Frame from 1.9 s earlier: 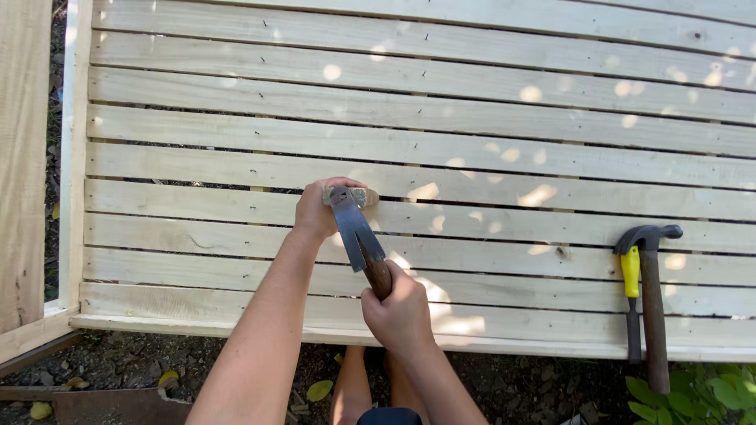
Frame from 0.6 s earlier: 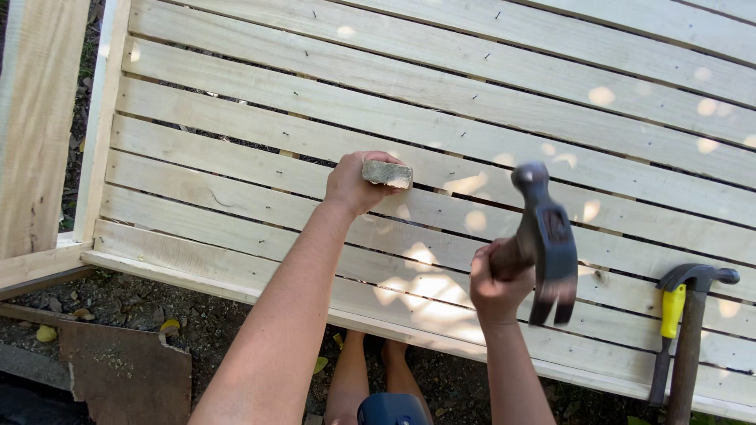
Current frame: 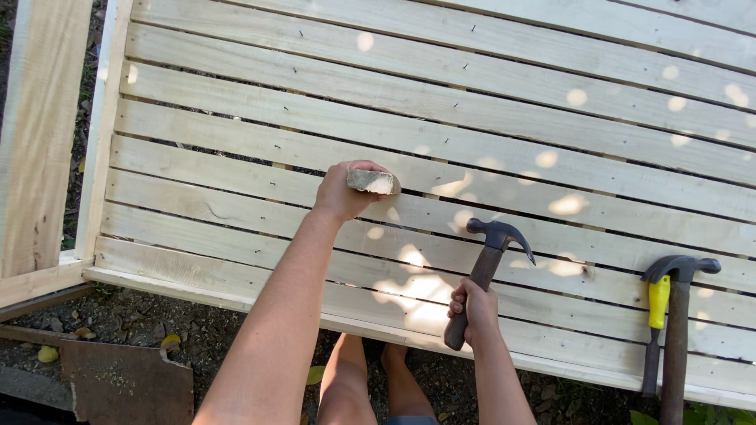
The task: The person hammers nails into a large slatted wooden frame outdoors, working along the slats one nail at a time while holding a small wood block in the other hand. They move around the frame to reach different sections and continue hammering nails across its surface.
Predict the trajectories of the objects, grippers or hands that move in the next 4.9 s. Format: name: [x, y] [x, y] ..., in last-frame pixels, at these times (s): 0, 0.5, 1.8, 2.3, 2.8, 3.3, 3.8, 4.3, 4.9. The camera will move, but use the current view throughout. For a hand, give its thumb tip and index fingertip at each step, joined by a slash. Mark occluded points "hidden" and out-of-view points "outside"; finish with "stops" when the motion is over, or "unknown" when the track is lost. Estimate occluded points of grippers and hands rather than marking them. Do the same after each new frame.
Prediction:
claw hammer with dark wooden handle: [486, 268] [471, 258] [466, 261] [469, 258] [471, 254] [378, 286] [421, 274] [445, 265] [445, 273]
small tapered wood block: [373, 182] [393, 198] [358, 149] [359, 173] [353, 204] [348, 207] [353, 204] [356, 201] [359, 203]
left hand: [384, 198]/[387, 180] [406, 204]/[416, 177] [374, 168]/[371, 147] [369, 183]/[378, 160] [361, 216]/[375, 192] [349, 214]/[366, 195] [358, 210]/[370, 190] [363, 208]/[374, 188] [365, 209]/[377, 189]
right hand: [459, 284]/[464, 290] [451, 280]/[453, 284] [454, 279]/[453, 283] [458, 278]/[460, 283] [464, 277]/[465, 281] [402, 309]/[403, 291] [427, 296]/[430, 282] [430, 288]/[435, 287] [435, 304]/[436, 288]

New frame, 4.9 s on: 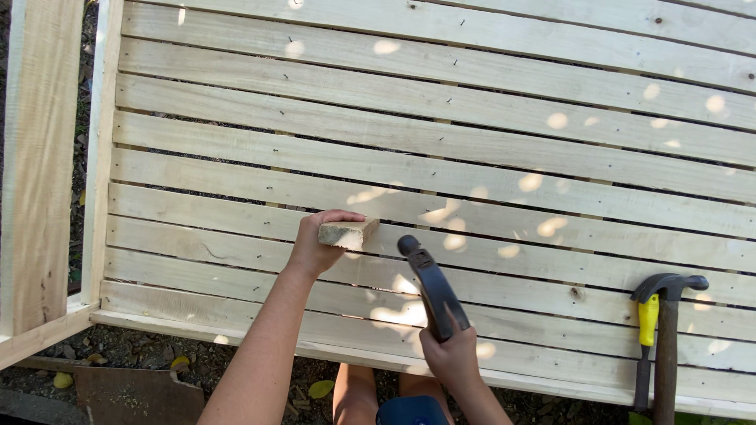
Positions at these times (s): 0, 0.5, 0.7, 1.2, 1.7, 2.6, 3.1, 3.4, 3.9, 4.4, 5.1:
claw hammer with dark wooden handle: [435, 297] [497, 307] [434, 229] [457, 233] [447, 247] [469, 269] [455, 256] [366, 227] [378, 237] [453, 225] [511, 216]
small tapered wood block: [347, 234] [348, 234] [348, 234] [352, 231] [359, 234] [352, 149] [351, 154] [358, 160] [359, 164] [366, 160] [371, 151]
left hand: [354, 239]/[364, 220] [357, 238]/[365, 219] [356, 238]/[364, 217] [361, 234]/[368, 216] [364, 240]/[371, 218] [371, 163]/[369, 139] [369, 162]/[373, 145] [365, 163]/[373, 153] [372, 174]/[376, 155] [384, 168]/[383, 148] [387, 161]/[388, 143]
right hand: [426, 329]/[427, 313] [460, 294]/[471, 286] [428, 246]/[435, 247] [447, 259]/[451, 263] [432, 273]/[436, 275] [453, 294]/[458, 296] [443, 281]/[447, 274] [399, 268]/[408, 251] [391, 268]/[396, 254] [441, 255]/[448, 256] [472, 222]/[476, 218]

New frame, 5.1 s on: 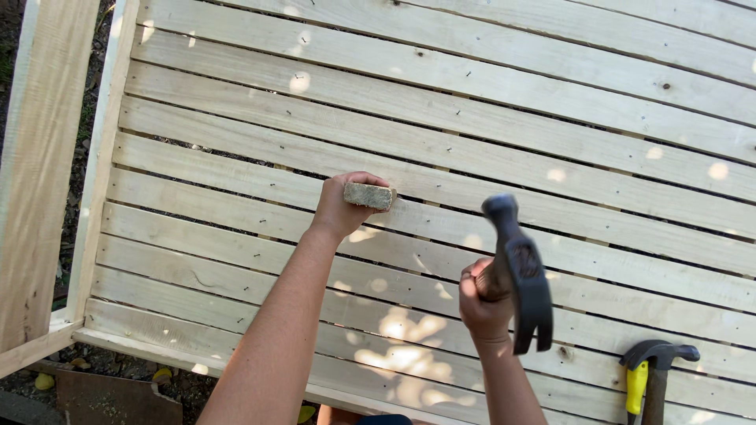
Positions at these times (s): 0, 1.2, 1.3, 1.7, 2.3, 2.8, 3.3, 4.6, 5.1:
claw hammer with dark wooden handle: [506, 274] [442, 269] [446, 270] [462, 256] [373, 222] [387, 233] [472, 257] [478, 253] [445, 244]
small tapered wood block: [370, 196] [369, 202] [369, 203] [372, 172] [379, 169] [373, 167] [376, 162] [359, 135] [359, 129]
left hand: [386, 207]/[388, 190] [385, 211]/[389, 192] [387, 210]/[392, 190] [386, 180]/[392, 158] [378, 162]/[387, 157] [383, 172]/[388, 160] [391, 172]/[393, 159] [380, 149]/[383, 127] [378, 135]/[381, 116]
right hand: [466, 276]/[471, 272] [426, 285]/[429, 290] [428, 288]/[429, 294] [441, 279]/[446, 284] [371, 255]/[374, 248] [387, 265]/[392, 265] [455, 278]/[456, 281] [452, 266]/[456, 270] [432, 263]/[434, 268]

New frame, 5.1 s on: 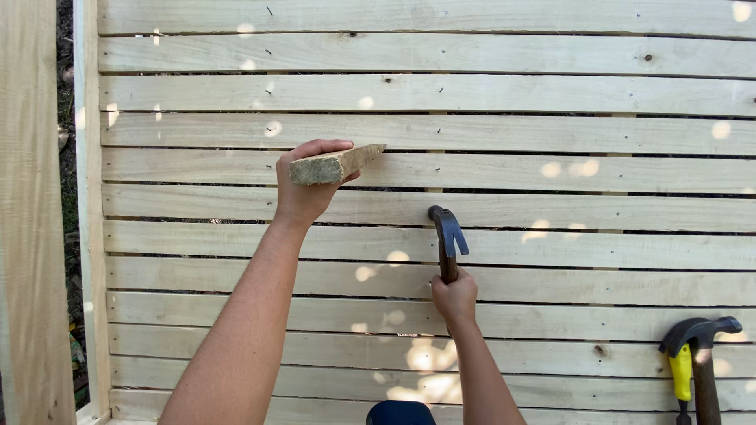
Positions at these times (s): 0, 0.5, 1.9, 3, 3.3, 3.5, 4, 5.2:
claw hammer with dark wooden handle: [448, 254] [474, 267] [368, 226] [511, 201] [453, 198] [524, 155] [489, 187] [443, 199]
small tapered wood block: [333, 165] [356, 142] [358, 163] [354, 152] [354, 153] [355, 153] [356, 151] [349, 108]
left hand: [354, 167]/[352, 148] [378, 161]/[368, 140] [361, 167]/[367, 152] [371, 161]/[370, 144] [371, 159]/[369, 140] [373, 159]/[371, 142] [373, 159]/[372, 141] [369, 119]/[366, 100]
right hand: [438, 276]/[442, 281] [454, 292]/[456, 289] [372, 262]/[382, 262] [482, 240]/[485, 242] [439, 219]/[440, 222] [485, 192]/[486, 192] [462, 217]/[466, 221] [435, 226]/[437, 230]

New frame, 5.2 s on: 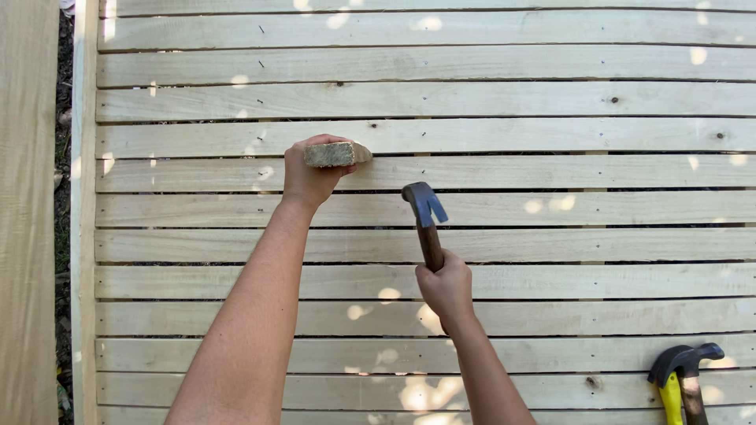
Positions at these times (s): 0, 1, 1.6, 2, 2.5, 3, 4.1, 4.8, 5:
claw hammer with dark wooden handle: [429, 237] [348, 226] [551, 187] [492, 157] [469, 176] [458, 203] [365, 194] [328, 181] [338, 184]
small tapered wood block: [335, 155] [344, 163] [339, 156] [343, 158] [343, 160] [343, 167] [357, 126] [337, 134] [342, 136]
left hand: [355, 164]/[351, 147] [353, 164]/[351, 151] [359, 164]/[354, 149] [360, 162]/[358, 147] [358, 160]/[355, 145] [354, 166]/[358, 147] [346, 124]/[350, 113] [341, 133]/[346, 117] [339, 138]/[345, 120]
right hand: [421, 264]/[424, 267] [361, 266]/[365, 261] [488, 218]/[492, 221] [468, 193]/[471, 196] [448, 202]/[453, 207] [439, 227]/[444, 231] [366, 229]/[385, 226] [342, 217]/[348, 208] [351, 219]/[356, 212]

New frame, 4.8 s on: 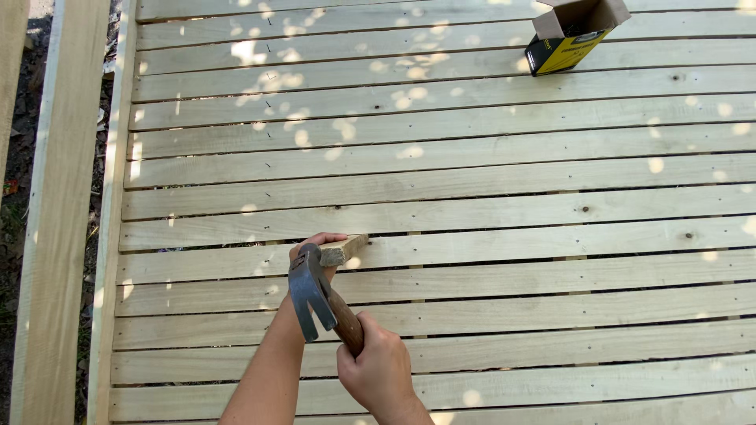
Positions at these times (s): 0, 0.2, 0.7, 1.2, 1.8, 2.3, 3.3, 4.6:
claw hammer with dark wooden handle: [333, 307] [343, 307] [338, 311] [427, 332] [470, 308] [450, 275] [429, 276] outside
small tapered wood block: [340, 250] [344, 250] [337, 249] [334, 248] [335, 239] [334, 232] [300, 235] outside
left hand: [344, 249]/[348, 235] [342, 252]/[347, 236] [348, 247]/[350, 231] [345, 246]/[348, 232] [349, 239]/[351, 227] [351, 236]/[348, 224] [322, 228]/[315, 212] outside
right hand: [347, 342]/[352, 332] [356, 342]/[360, 334] [354, 351]/[357, 342] [415, 360]/[420, 362] [441, 301]/[445, 298] [435, 277]/[439, 267] [410, 294]/[413, 297] outside

